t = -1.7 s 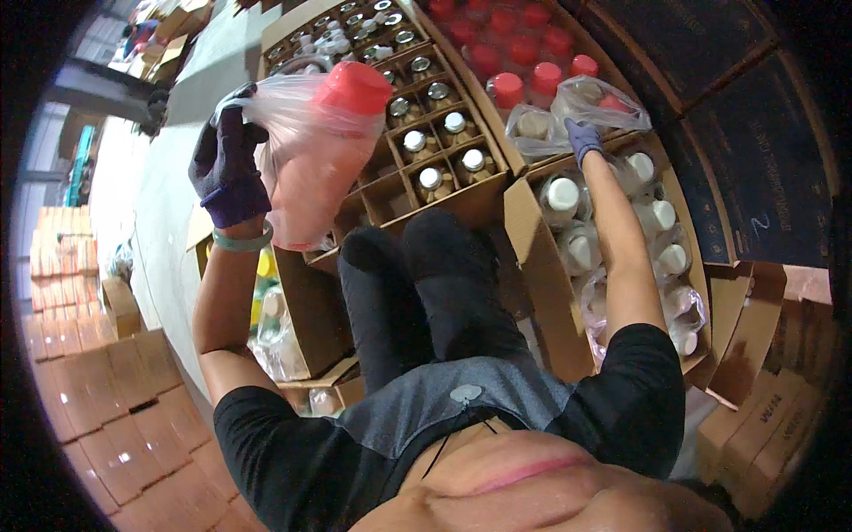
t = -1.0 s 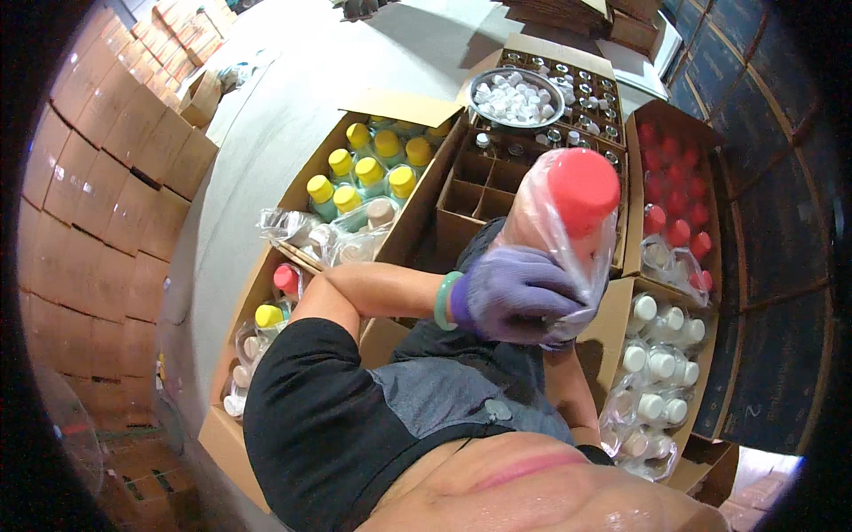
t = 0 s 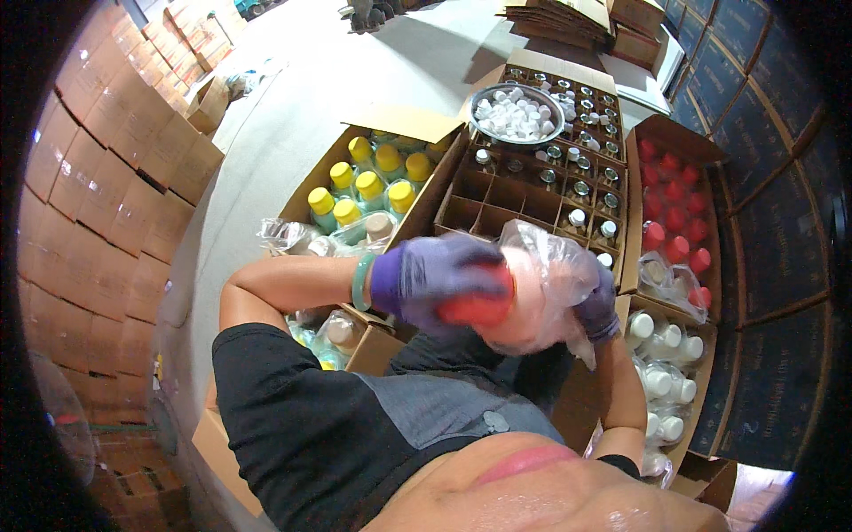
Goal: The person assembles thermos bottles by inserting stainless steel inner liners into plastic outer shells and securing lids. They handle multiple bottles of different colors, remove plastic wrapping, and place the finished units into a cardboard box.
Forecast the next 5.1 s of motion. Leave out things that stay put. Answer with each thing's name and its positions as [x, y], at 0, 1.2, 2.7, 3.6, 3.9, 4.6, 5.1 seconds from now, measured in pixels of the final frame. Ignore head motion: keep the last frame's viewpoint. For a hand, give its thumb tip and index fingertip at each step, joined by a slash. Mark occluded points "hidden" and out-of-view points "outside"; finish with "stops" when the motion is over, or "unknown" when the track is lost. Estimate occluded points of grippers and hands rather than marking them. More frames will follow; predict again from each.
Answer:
pink thermos shell with red cap: [522, 298] [481, 183] [539, 314] [512, 365] stops
red thermos base: hidden [570, 177] [617, 344] [585, 250] [596, 237] [607, 204] [605, 232]
clear plastic bag: [552, 273] [594, 231] [538, 303] stops
left hand: [448, 326]/[506, 276] [405, 216]/[382, 164] [462, 311]/[474, 234] [543, 264]/[569, 234] [570, 242]/[589, 209] [600, 208]/[609, 191] [584, 243]/[617, 216]
right hand: [564, 278]/[570, 268] [621, 258]/[625, 248] [635, 323]/[601, 314] [592, 275]/[603, 212] [598, 247]/[602, 205] [609, 210]/[622, 172] [650, 223]/[613, 202]

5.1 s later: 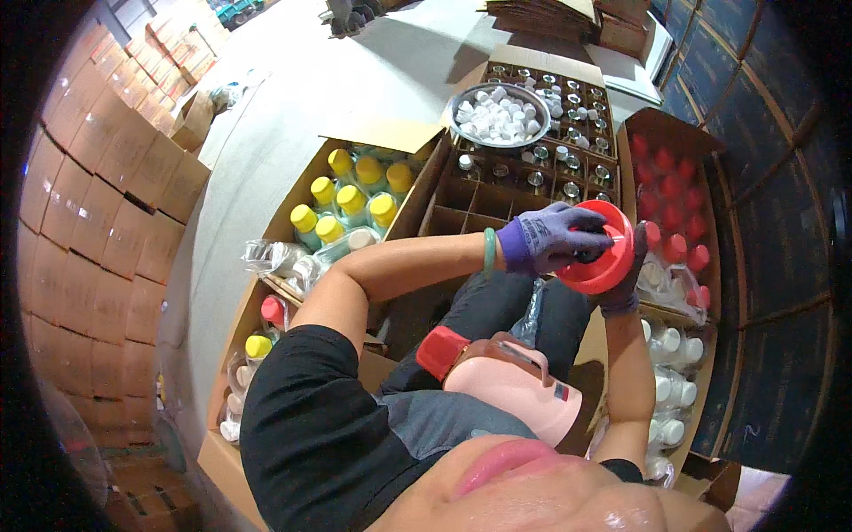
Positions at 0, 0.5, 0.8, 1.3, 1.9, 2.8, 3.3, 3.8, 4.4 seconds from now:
pink thermos shell with red cap: [503, 386] [503, 386] [503, 386] [503, 386] [503, 386] [490, 329] [499, 335] [498, 335] [508, 339]
red thermos base: [595, 247] [613, 244] [613, 229] [596, 249] stops
silver thermos liner: [563, 260] [563, 260] [563, 260] [550, 264] [512, 211] [620, 359] hidden hidden hidden
left hand: [572, 261]/[607, 232] [589, 252]/[612, 227] [602, 224]/[621, 208] [552, 264]/[561, 257] [455, 220]/[453, 219] [418, 344]/[437, 291] [424, 345]/[450, 294] [432, 325]/[437, 270] [444, 291]/[455, 272]
right hand: [645, 235]/[603, 212] [663, 245]/[628, 216] [642, 219]/[624, 196] [592, 245]/[618, 229] [572, 290]/[591, 251] [666, 381]/[666, 361] [553, 363]/[574, 329] [558, 369]/[569, 341] [557, 379]/[563, 353]

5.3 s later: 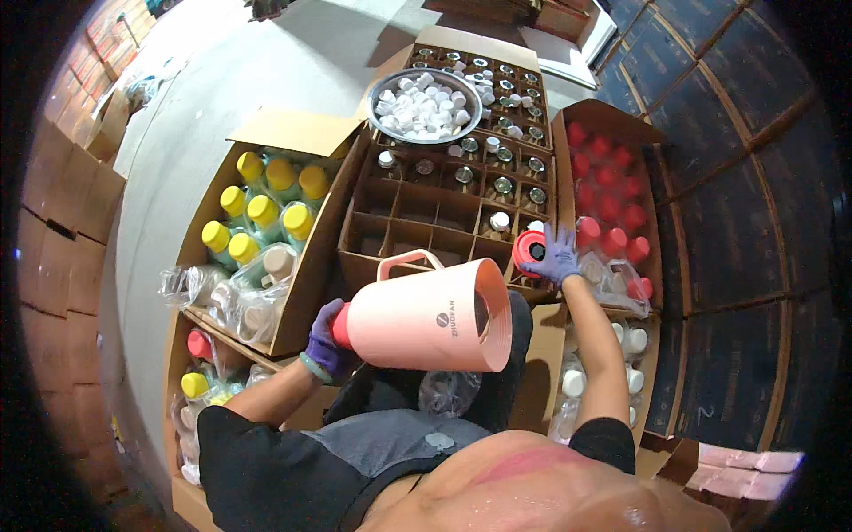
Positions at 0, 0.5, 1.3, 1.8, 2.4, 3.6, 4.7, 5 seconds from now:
pink thermos shell with red cap: [423, 319] [425, 313] [433, 368] [464, 368] [474, 391] [457, 399] [449, 363] [451, 392]
red thermos base: [534, 251] [548, 254] [520, 386] [549, 391] [564, 401] [542, 399] [530, 374] [545, 376]
left hand: [338, 300]/[371, 302] [349, 326]/[362, 297] [325, 312]/[352, 312] [313, 276]/[345, 260] [274, 349]/[325, 264] [324, 395]/[355, 285] [312, 299]/[338, 287] [287, 414]/[304, 319]
right hand: [527, 265]/[551, 224] [544, 266]/[570, 223] [520, 424]/[537, 376] [521, 435]/[581, 353] [548, 443]/[576, 349] [546, 396]/[536, 344] [537, 392]/[541, 359] [540, 392]/[528, 365]

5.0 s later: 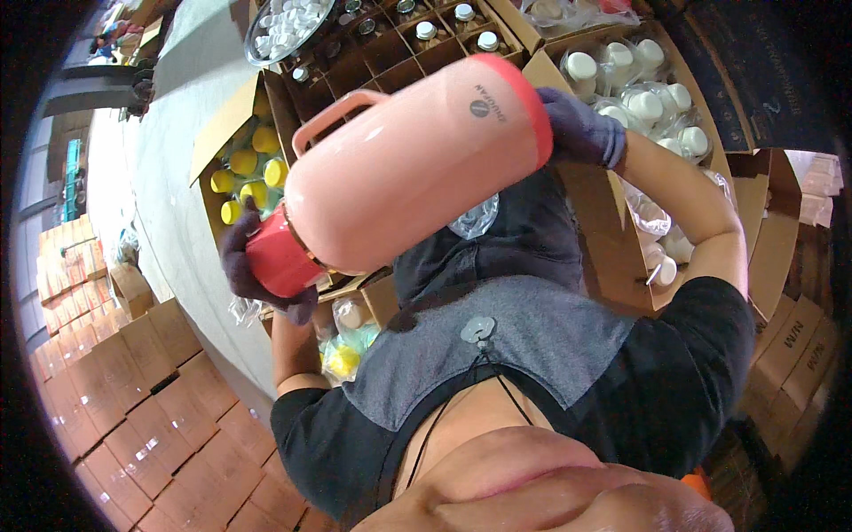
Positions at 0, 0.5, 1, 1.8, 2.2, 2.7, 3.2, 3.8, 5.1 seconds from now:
pink thermos shell with red cap: [399, 170] [415, 184] [421, 149] [386, 203] [395, 186] [444, 146] [444, 146] [444, 146] [307, 346]
red thermos base: [524, 104] [545, 132] [547, 104] [340, 139] [363, 116] [426, 66] [426, 66] [426, 66] hidden
clear plastic bag: [475, 218] [475, 218] [475, 218] [475, 218] [449, 54] outside [443, 23] [435, 72] [320, 344]
left hand: [264, 293]/[237, 209] [255, 287]/[237, 192] [264, 225]/[278, 174] [264, 172]/[291, 142] [301, 126]/[327, 115] [367, 9]/outside outside [414, 152]/[406, 147] [278, 359]/[277, 360]
right hand: [526, 120]/[499, 105] [521, 161]/[502, 129] [539, 123]/[523, 82] [378, 142]/[359, 143] outside outside outside [521, 117]/[516, 104] [305, 323]/[306, 321]

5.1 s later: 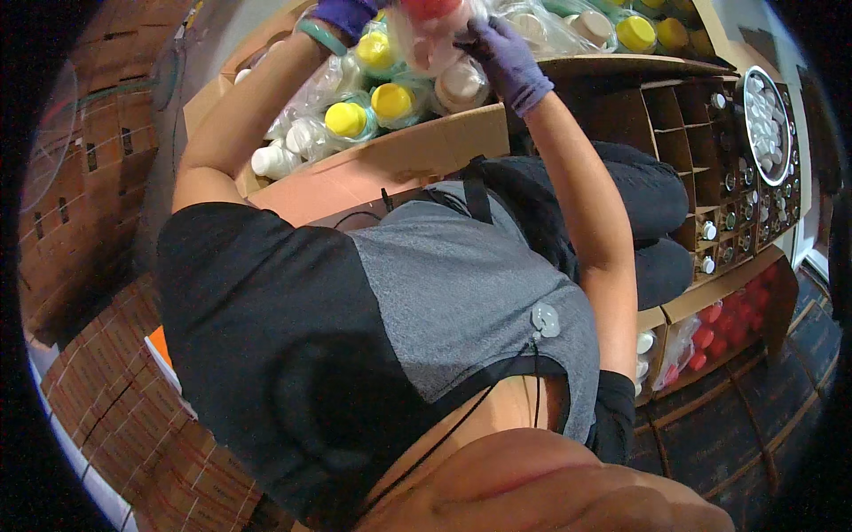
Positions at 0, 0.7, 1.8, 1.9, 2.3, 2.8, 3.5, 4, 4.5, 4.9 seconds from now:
cream thermos shell with beige cap: [461, 85] [461, 85] [649, 240] [648, 230] [673, 207] [667, 168] [654, 183] [638, 231] [594, 265] [594, 265]
clear plastic bag: [453, 102] [453, 102] [639, 240] [641, 239] [640, 256] [713, 277] [659, 333] stops
beige thermos base: hidden hidden hidden hidden hidden hidden [684, 297] [633, 341] [681, 324] [691, 302]
left hand: outside [433, 85]/[430, 74] [611, 274]/[649, 263] [681, 225]/[720, 207] [668, 147]/[674, 144] [666, 140]/[715, 108] [630, 107]/[666, 67] [642, 170]/[713, 134] [688, 188]/[687, 202] [715, 281]/[731, 295]
right hand: [470, 29]/[465, 26] [548, 134]/[545, 113] [620, 280]/[653, 293] [628, 285]/[650, 285] [668, 287]/[688, 292] [681, 278]/[696, 289] [682, 335]/[708, 307] [654, 361]/[681, 320] [665, 349]/[711, 346] [669, 313]/[728, 324]

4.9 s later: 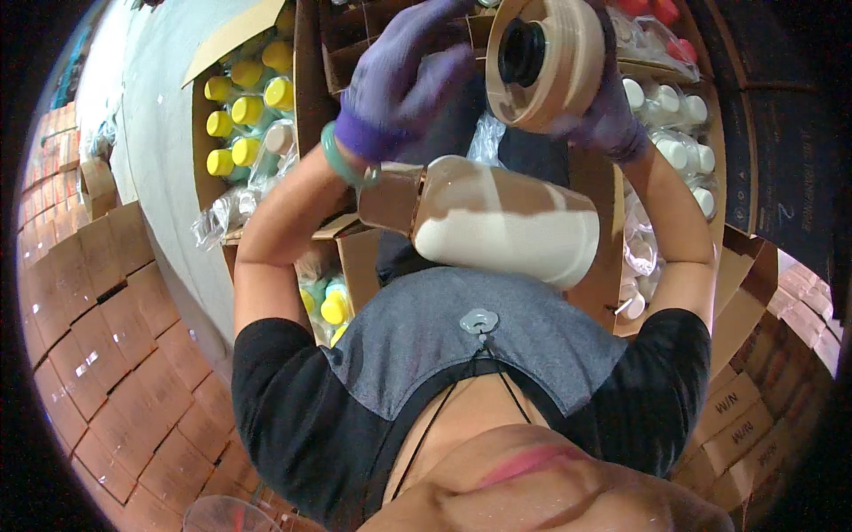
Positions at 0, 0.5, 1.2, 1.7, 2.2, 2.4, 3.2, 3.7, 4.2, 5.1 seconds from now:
cream thermos shell with beige cap: [486, 221] [486, 221] [486, 221] [486, 221] [486, 221] [486, 221] [506, 171] [474, 121] [484, 128] [486, 122]
beige thermos base: [543, 60] [526, 51] [547, 19] [549, 10] [548, 22] stops
silver thermos liner: outside outside outside outside [489, 4] outside [557, 58] [625, 124] hidden hidden
left hand: [469, 63]/[491, 25] [497, 63]/[520, 12] [519, 28]/outside [476, 8]/outside [489, 5]/outside outside [422, 153]/[444, 71] [384, 171]/[381, 107] [388, 168]/[391, 106] [381, 132]/[370, 100]
right hand: [532, 119]/[551, 13] [527, 80]/outside [544, 40]/outside [538, 16]/outside [537, 40]/[544, 5] [550, 51]/[559, 19] [662, 90]/[638, 58] [676, 156]/[673, 128] [560, 144]/[557, 112] [560, 150]/[558, 107]

